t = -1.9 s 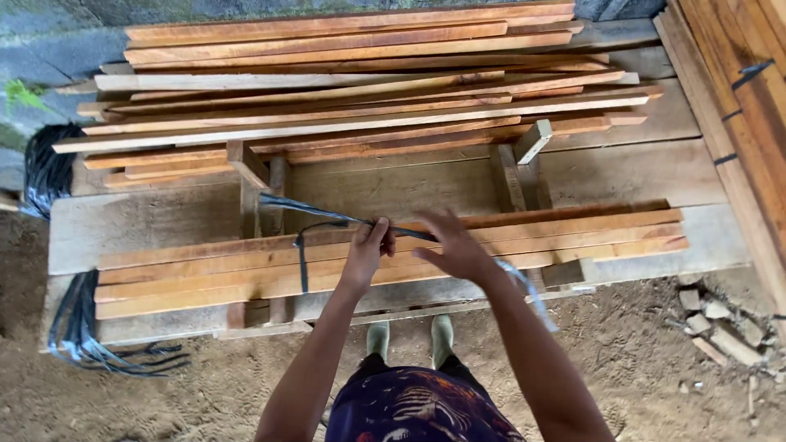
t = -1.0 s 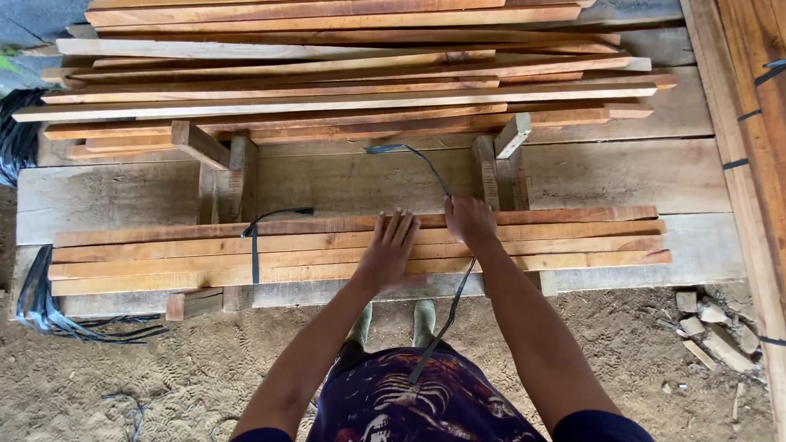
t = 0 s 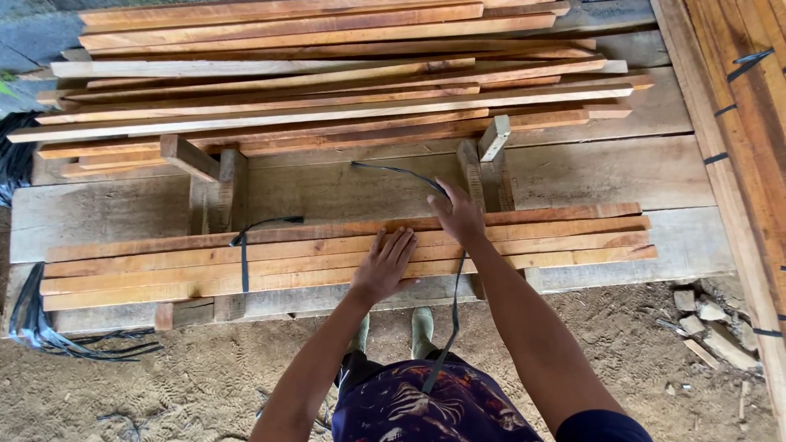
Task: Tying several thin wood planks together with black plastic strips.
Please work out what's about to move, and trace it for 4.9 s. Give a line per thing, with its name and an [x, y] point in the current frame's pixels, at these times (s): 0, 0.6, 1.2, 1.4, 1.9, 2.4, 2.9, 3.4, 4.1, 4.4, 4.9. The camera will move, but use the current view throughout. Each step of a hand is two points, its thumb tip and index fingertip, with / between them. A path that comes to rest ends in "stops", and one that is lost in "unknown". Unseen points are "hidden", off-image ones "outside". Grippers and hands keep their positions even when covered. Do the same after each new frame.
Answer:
black plastic strip: [464, 246] [444, 250] [435, 246] [435, 245] [448, 259] [450, 259] [472, 234] [455, 214] [445, 206] [442, 209] [434, 214]
left hand: [418, 279]/[416, 239] [417, 297]/[431, 285] [432, 269]/[427, 263] [429, 270]/[427, 266] [438, 294]/[450, 291] [431, 305]/[444, 287] [463, 260]/[464, 255] [469, 189]/[469, 200] [450, 182]/[448, 194] [441, 182]/[441, 188] [438, 191]/[433, 192]
right hand: [432, 197]/[435, 178] [438, 209]/[441, 215] [436, 204]/[438, 205] [438, 197]/[442, 183] [451, 229]/[445, 221] [455, 276]/[452, 270] [464, 216]/[457, 208] [450, 182]/[442, 184] [454, 175]/[441, 178] [447, 171]/[438, 176] [441, 182]/[440, 179]

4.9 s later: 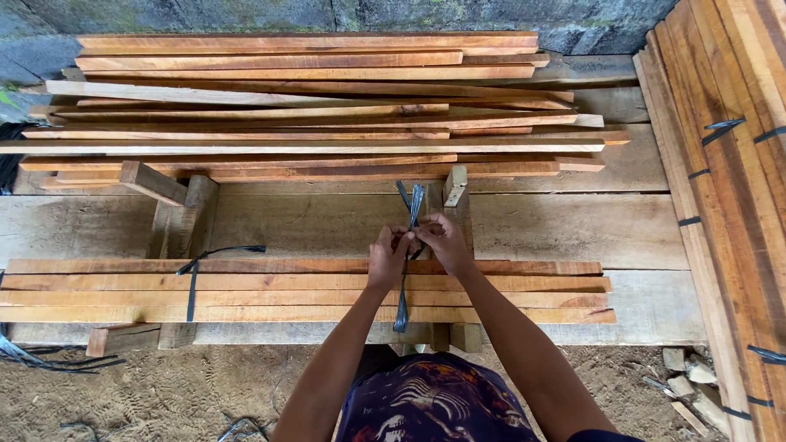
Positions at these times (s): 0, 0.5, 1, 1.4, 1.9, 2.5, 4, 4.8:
black plastic strip: [407, 255] [407, 256] [435, 261] [425, 266] [403, 267] [403, 261] [401, 269] [411, 262]
left hand: [411, 233]/[407, 234] [414, 237]/[416, 235] [426, 254]/[424, 245] [433, 254]/[425, 257] [410, 243]/[410, 263] [402, 233]/[412, 240] [403, 238]/[404, 246] [395, 228]/[402, 247]
right hand: [415, 225]/[415, 221] [418, 230]/[413, 228] [433, 221]/[431, 231] [426, 225]/[425, 219] [414, 232]/[408, 241] [419, 224]/[424, 222] [417, 231]/[420, 225] [418, 230]/[421, 227]

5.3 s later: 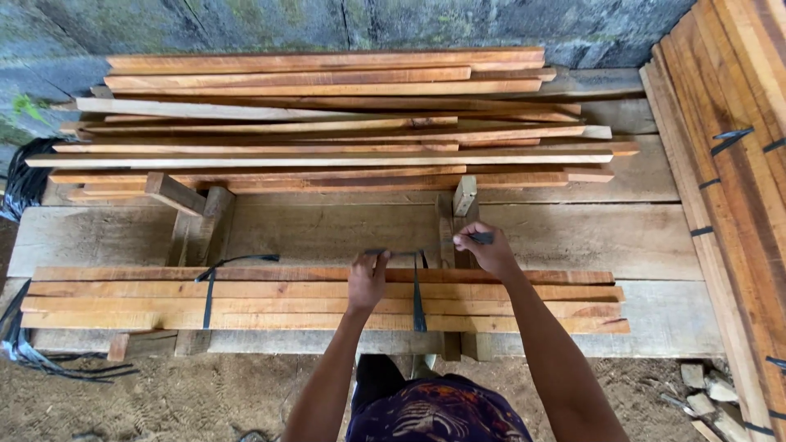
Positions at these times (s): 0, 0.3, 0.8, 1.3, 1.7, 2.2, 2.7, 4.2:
left hand: [389, 247]/[391, 258] [392, 259]/[386, 267] [421, 270]/[408, 287] [409, 268]/[408, 272] [399, 243]/[408, 258] [402, 242]/[409, 266] [407, 250]/[414, 273] [411, 263]/[417, 287]
right hand: [457, 237]/[458, 237] [464, 234]/[466, 234] [428, 256]/[432, 248] [424, 244]/[431, 255] [418, 222]/[418, 227] [428, 208]/[429, 218] [405, 220]/[407, 235] [401, 223]/[408, 237]

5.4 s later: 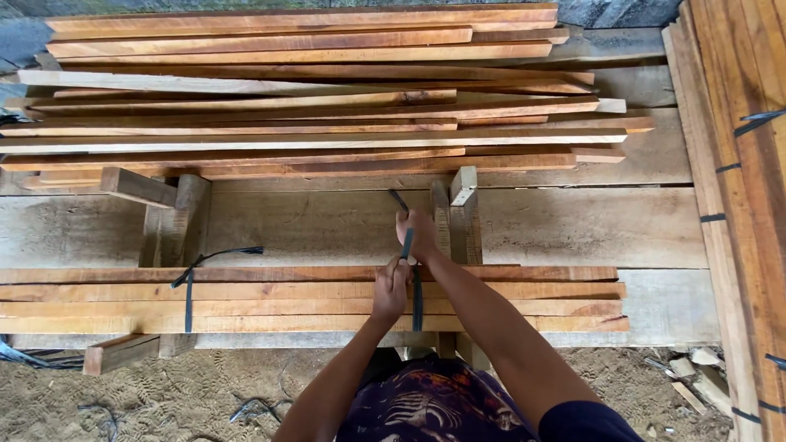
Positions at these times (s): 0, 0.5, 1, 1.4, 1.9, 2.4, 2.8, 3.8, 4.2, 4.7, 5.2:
black plastic strip: [416, 277] [418, 274] [415, 274] [414, 282] [414, 282] [413, 290] [415, 295] [420, 287] [421, 291] [420, 301] [418, 291]
left hand: [401, 258]/[408, 282] [404, 259]/[409, 283] [399, 248]/[413, 249] [403, 263]/[411, 288] [406, 267]/[411, 290] [402, 254]/[398, 273] [388, 251]/[394, 267] [408, 265]/[406, 273] [416, 266]/[414, 269] [424, 278]/[417, 273] [419, 270]/[418, 269]
right hand: [405, 210]/[406, 228] [396, 227]/[405, 241] [398, 207]/[404, 221] [394, 219]/[399, 232] [394, 235]/[398, 246] [433, 229]/[435, 245] [416, 284]/[421, 297] [428, 280]/[429, 267] [448, 277]/[440, 263] [419, 268]/[416, 269] [419, 283]/[418, 263]

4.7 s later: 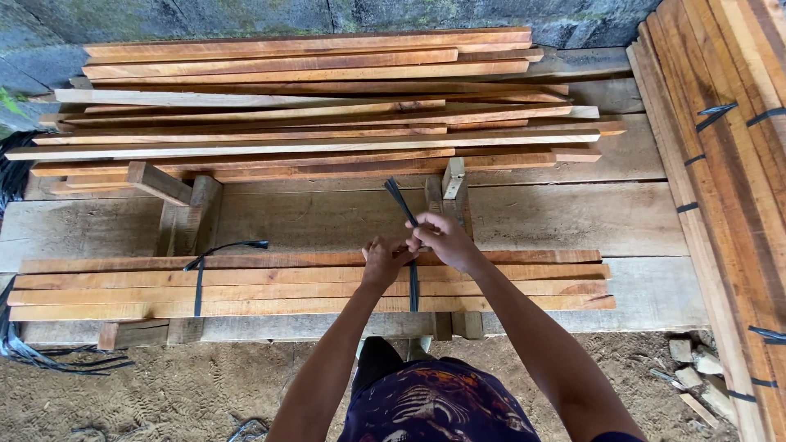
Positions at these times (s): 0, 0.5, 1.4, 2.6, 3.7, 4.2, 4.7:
left hand: [417, 251]/[411, 248] [413, 244]/[412, 244] [414, 250]/[395, 246] [420, 260]/[405, 249] [413, 255]/[404, 258] [415, 259]/[405, 265] [418, 262]/[408, 275]
right hand: [411, 230]/[408, 232] [412, 254]/[412, 236] [418, 248]/[414, 242] [415, 239]/[416, 254] [418, 243]/[418, 253] [412, 242]/[415, 252] [405, 226]/[410, 224]

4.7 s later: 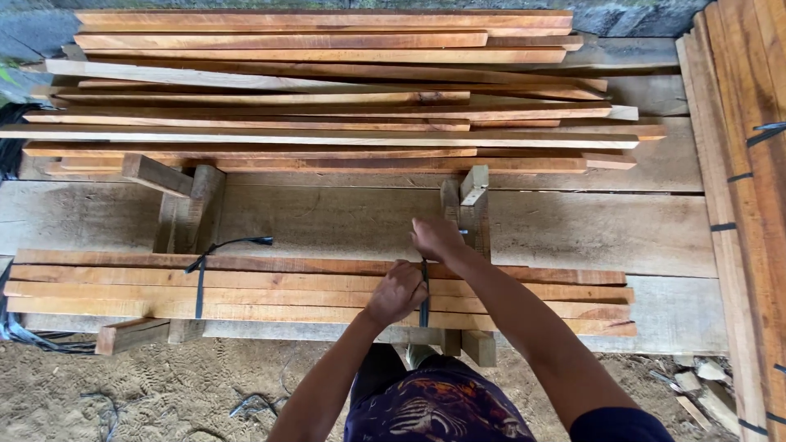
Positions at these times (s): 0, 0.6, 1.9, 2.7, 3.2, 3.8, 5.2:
bundle of thin wood planks: [317, 291] [317, 291] [317, 291] [317, 286] [310, 272] [316, 232] [315, 242]
black plastic strip: [425, 277] [424, 279] [429, 274] [427, 267] [438, 253] hidden hidden
left hand: [427, 279]/[416, 291] [429, 280]/[415, 294] [271, 321]/[254, 269] [251, 304]/[265, 263] [225, 294]/[269, 243] [256, 245]/[255, 208] [259, 254]/[249, 222]
right hand: [412, 232]/[418, 228] [416, 232]/[419, 234] [401, 328]/[401, 273] [425, 314]/[406, 265] [425, 303]/[407, 251] [400, 249]/[409, 209] [382, 259]/[397, 231]

